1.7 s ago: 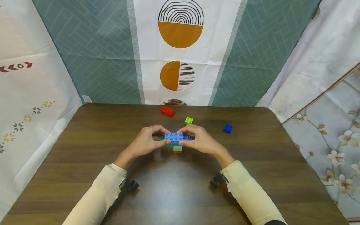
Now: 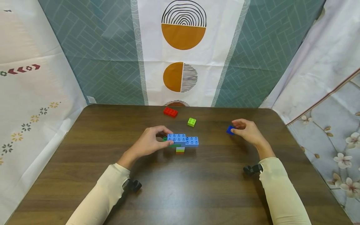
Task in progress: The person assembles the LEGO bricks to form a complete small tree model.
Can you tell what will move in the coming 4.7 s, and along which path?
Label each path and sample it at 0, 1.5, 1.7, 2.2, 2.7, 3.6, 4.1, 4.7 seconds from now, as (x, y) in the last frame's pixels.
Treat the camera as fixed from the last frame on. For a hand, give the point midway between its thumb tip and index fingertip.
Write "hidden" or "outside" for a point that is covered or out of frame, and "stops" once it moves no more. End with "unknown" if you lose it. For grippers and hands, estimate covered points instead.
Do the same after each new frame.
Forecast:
dark blue square LEGO brick: (231, 130) (214, 127) (208, 128) (192, 137) stops
right hand: (230, 126) (214, 127) (208, 129) (191, 137) (189, 139) stops

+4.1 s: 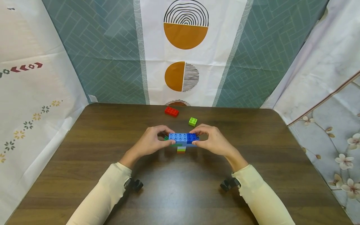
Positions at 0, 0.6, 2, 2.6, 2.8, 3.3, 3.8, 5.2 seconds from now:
red rectangular LEGO brick: (172, 111) (172, 111) (172, 111) (173, 112) (172, 111) (173, 113) (173, 114) (178, 125)
left hand: (173, 139) (173, 139) (165, 114) (167, 109) (167, 109) (167, 112) (167, 113) (170, 126)

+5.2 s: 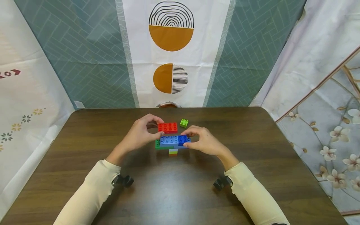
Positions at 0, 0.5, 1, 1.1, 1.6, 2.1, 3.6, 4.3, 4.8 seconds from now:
red rectangular LEGO brick: (168, 128) (172, 134) (174, 136) stops
left hand: (161, 129) (166, 135) (168, 138) stops

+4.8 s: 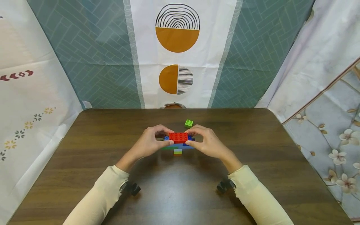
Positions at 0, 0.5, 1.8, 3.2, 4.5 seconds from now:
lime green square LEGO brick: (189, 123) (189, 123) (188, 124) (189, 122) (181, 133)
right hand: (184, 139) (186, 137) (189, 122) (189, 122) (181, 133)

